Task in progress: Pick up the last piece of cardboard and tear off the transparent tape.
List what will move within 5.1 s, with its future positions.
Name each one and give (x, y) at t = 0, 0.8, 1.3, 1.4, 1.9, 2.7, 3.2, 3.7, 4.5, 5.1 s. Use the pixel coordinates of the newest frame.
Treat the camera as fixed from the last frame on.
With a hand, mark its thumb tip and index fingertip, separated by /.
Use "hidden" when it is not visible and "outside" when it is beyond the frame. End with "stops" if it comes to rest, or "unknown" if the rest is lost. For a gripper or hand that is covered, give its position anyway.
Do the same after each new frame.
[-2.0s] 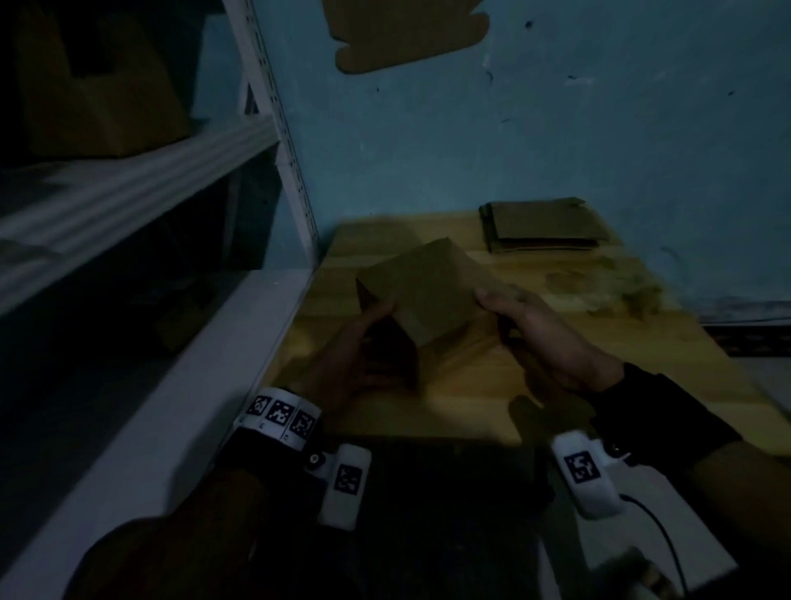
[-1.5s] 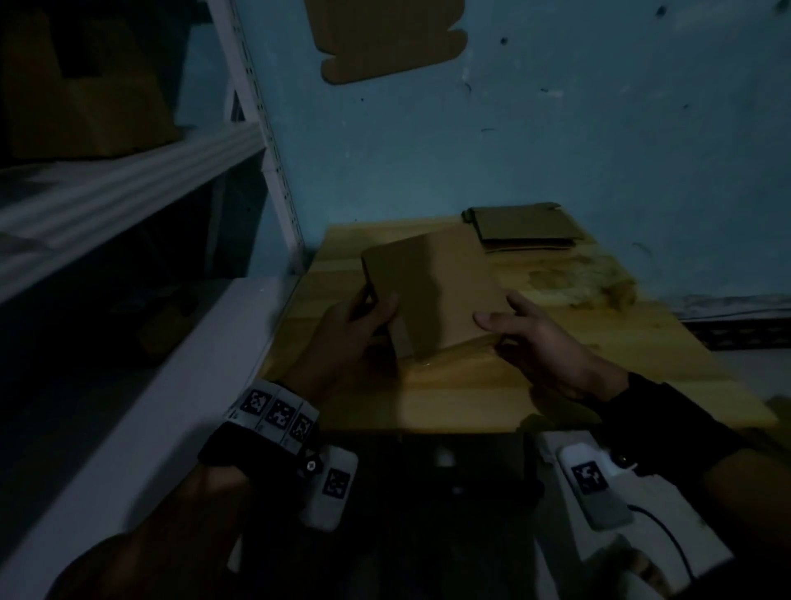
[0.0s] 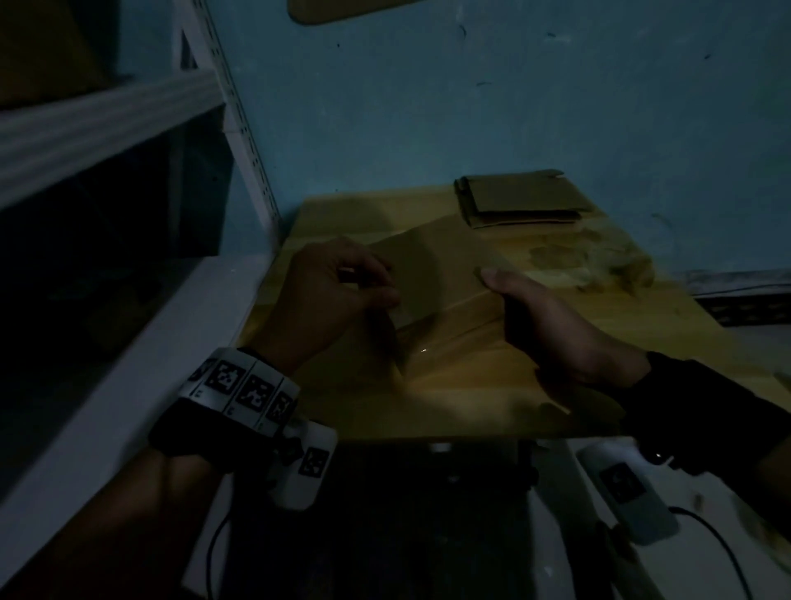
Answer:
small brown cardboard box: (442, 292) (439, 292) (437, 292) (437, 292) (436, 293) (426, 271) (412, 268) (393, 255) stops
strip of transparent tape: hidden hidden hidden hidden hidden hidden (473, 315) (468, 308) (462, 297) (471, 281)
left hand: (395, 300)/(390, 283) (394, 296)/(390, 286) (387, 294)/(388, 289) (389, 292)/(388, 290) (381, 284)/(383, 290) (332, 232)/(340, 215) (392, 268)/(384, 266) (394, 263)/(374, 256) (391, 265)/(373, 257) (373, 249)/(374, 266)
right hand: (485, 269)/(458, 284) (485, 269)/(460, 276) (481, 267)/(459, 273) (482, 267)/(463, 271) (479, 264)/(461, 271) (491, 235)/(474, 244) (484, 202)/(482, 213) (455, 277)/(479, 326) (467, 283)/(467, 305) (485, 265)/(477, 287)

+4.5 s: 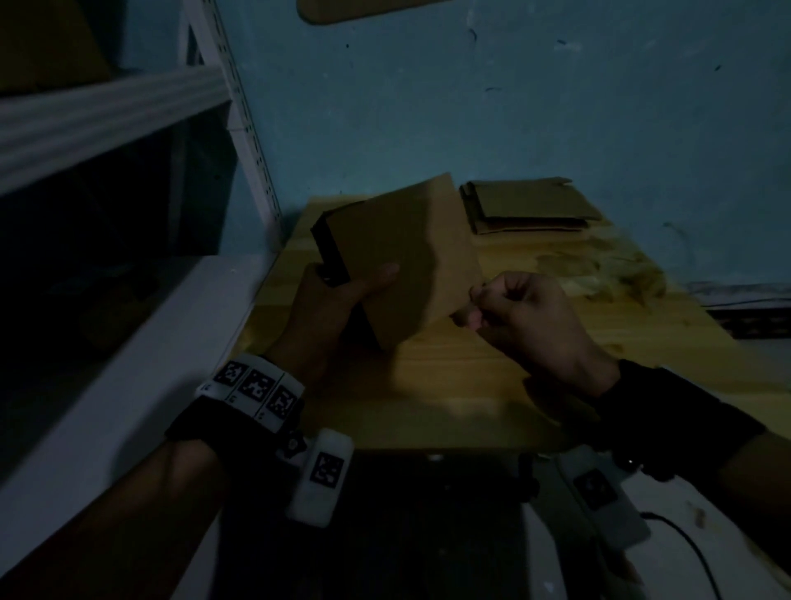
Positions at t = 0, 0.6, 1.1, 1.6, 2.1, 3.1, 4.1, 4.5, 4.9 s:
small brown cardboard box: (400, 260) (397, 256) (406, 277) (409, 280) (406, 280) (405, 275) (407, 263) (421, 248) (402, 217)
strip of transparent tape: (471, 303) (482, 287) (495, 300) (486, 299) (493, 286) (505, 278) (503, 319) (507, 308) (464, 301)
left hand: (399, 268)/(380, 259) (381, 251)/(380, 269) (375, 258)/(391, 275) (381, 257)/(393, 274) (376, 259)/(391, 275) (366, 252)/(383, 268) (361, 247)/(382, 260) (370, 233)/(379, 250) (438, 243)/(326, 196)
right hand: (476, 289)/(475, 311) (496, 271)/(488, 293) (514, 265)/(496, 305) (480, 297)/(493, 327) (495, 296)/(495, 303) (542, 243)/(491, 282) (495, 303)/(500, 321) (500, 290)/(506, 307) (448, 281)/(460, 295)

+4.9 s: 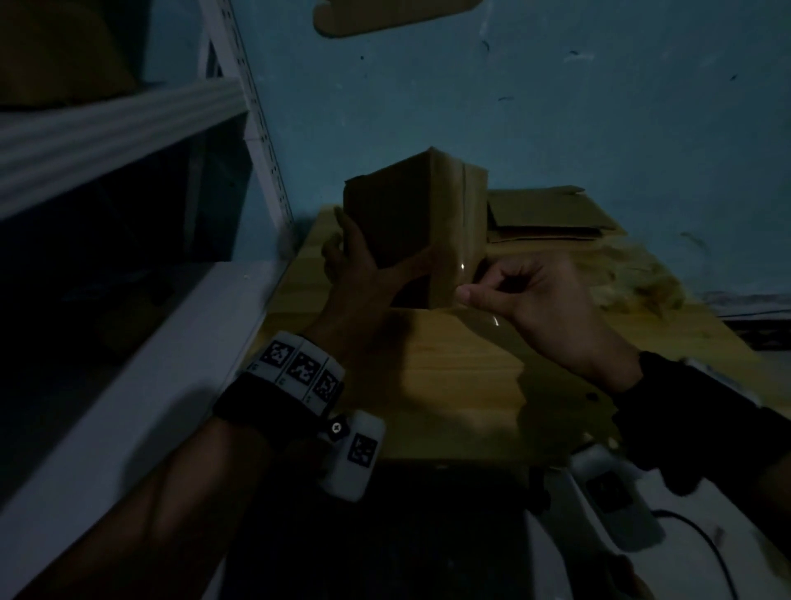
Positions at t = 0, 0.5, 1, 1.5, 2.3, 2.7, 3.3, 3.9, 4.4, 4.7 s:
small brown cardboard box: (417, 228) (407, 241) (414, 242) (414, 240) (417, 262) (411, 254) (393, 242) stops
strip of transparent tape: (478, 312) (470, 321) (479, 322) (458, 315) (474, 338) (472, 328) (479, 268) (506, 277) (520, 275) (544, 249)
left hand: (453, 254)/(342, 206) (436, 268)/(367, 206) (433, 273)/(397, 219) (451, 259)/(387, 212) (446, 310)/(383, 226) (430, 295)/(385, 233) (403, 262)/(397, 259) (399, 266)/(398, 263) (405, 268)/(404, 257) (379, 245)/(402, 241)
right hand: (462, 292)/(474, 306) (453, 305)/(465, 313) (466, 303)/(476, 311) (452, 300)/(465, 311) (464, 326)/(475, 332) (470, 315)/(480, 319) (517, 254)/(518, 269) (548, 269)/(541, 272) (558, 272)/(555, 281) (587, 257)/(582, 264)

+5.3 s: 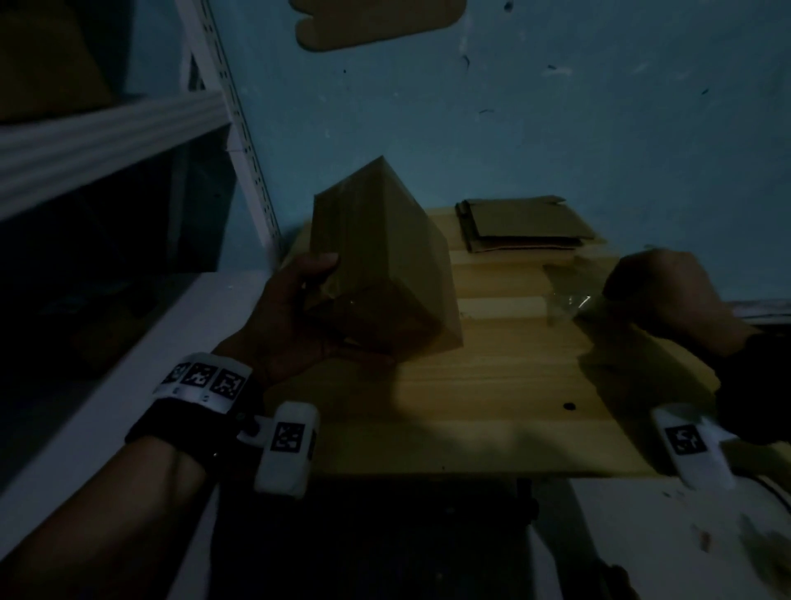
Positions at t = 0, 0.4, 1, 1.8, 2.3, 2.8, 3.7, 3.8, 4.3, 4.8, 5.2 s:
small brown cardboard box: (384, 260) (384, 259) (377, 261) (381, 261) (381, 262) (394, 266) (398, 260) (399, 261) (395, 260) (414, 261) (430, 254)
strip of transparent tape: (577, 306) (570, 320) hidden hidden hidden hidden hidden hidden hidden hidden hidden
left hand: (349, 261)/(389, 261) (352, 259)/(386, 259) (351, 254)/(388, 260) (355, 254)/(391, 261) (354, 254)/(392, 263) (372, 260)/(408, 264) (384, 258)/(406, 268) (383, 259)/(407, 268) (395, 259)/(413, 265) (406, 312)/(413, 277) (380, 255)/(391, 258)
right hand: (608, 311)/(610, 299) (564, 330)/(582, 311) (584, 253)/(589, 222) (586, 287)/(595, 283) (601, 240)/(605, 245) (494, 284)/(492, 272) (450, 304)/(459, 284) (450, 304)/(461, 288) (449, 295)/(460, 294) (473, 269)/(467, 265) (482, 273)/(513, 236)

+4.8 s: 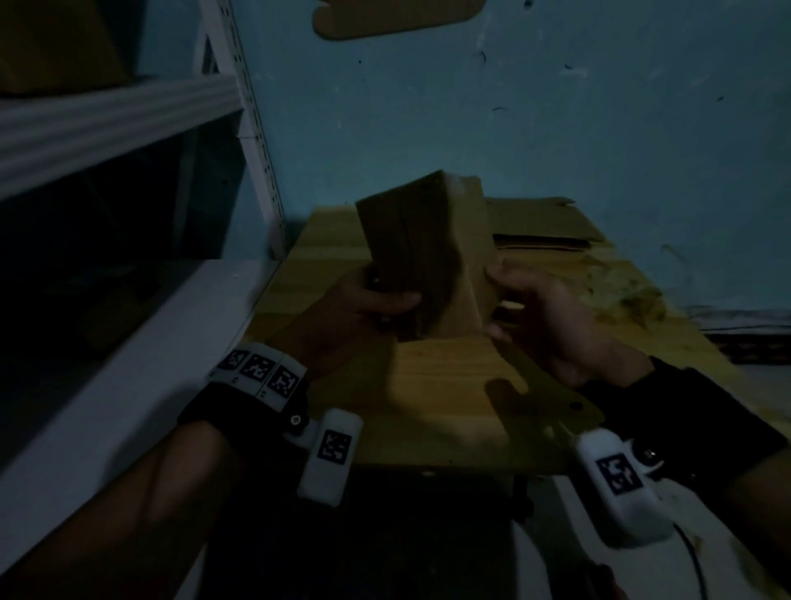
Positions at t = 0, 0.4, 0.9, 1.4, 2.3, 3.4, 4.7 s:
small brown cardboard box: (429, 255) (446, 248) (417, 262) (407, 234) (429, 254) (423, 246) (421, 256)
left hand: (420, 306)/(427, 271) (400, 246)/(406, 251) (411, 256)/(387, 255) (382, 242)/(386, 232) (420, 271)/(392, 235) (406, 258)/(397, 243) (397, 262)/(394, 245)
right hand: (488, 265)/(479, 261) (497, 270)/(527, 235) (485, 283)/(493, 235) (506, 302)/(486, 237) (510, 287)/(486, 230) (521, 279)/(483, 252) (516, 273)/(476, 271)

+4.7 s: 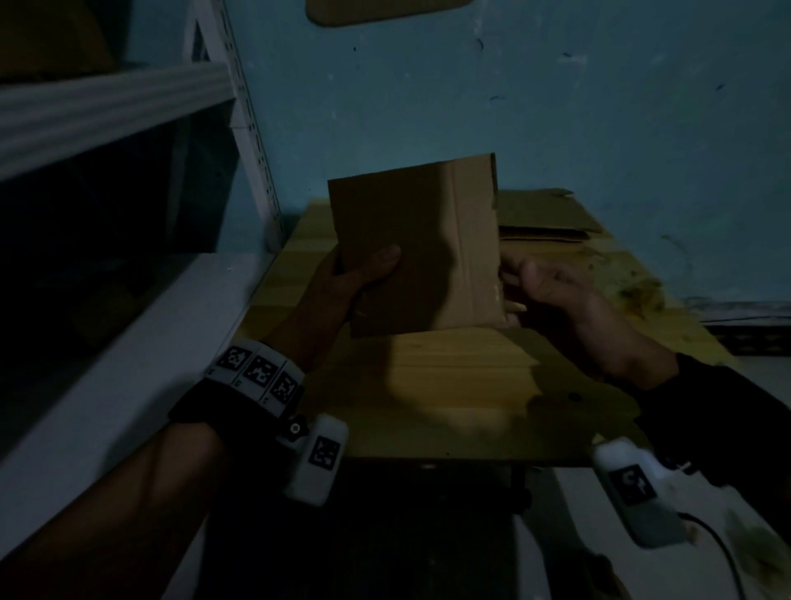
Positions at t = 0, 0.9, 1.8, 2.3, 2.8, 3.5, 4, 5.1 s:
small brown cardboard box: (418, 246) (428, 259) (425, 254) (429, 259) (404, 249) (416, 256) (413, 256) (406, 240)
strip of transparent tape: hidden hidden hidden hidden hidden (493, 317) (492, 322) (523, 250)
left hand: (393, 252)/(390, 235) (395, 262)/(399, 245) (400, 256)/(404, 253) (396, 260)/(400, 254) (369, 244)/(387, 247) (384, 255)/(392, 253) (384, 253)/(393, 251) (374, 234)/(383, 241)
right hand: (514, 262)/(473, 261) (490, 294)/(471, 262) (485, 299)/(469, 262) (495, 305)/(468, 279) (501, 317)/(475, 268) (496, 310)/(498, 303) (499, 311)/(493, 315) (568, 237)/(557, 242)

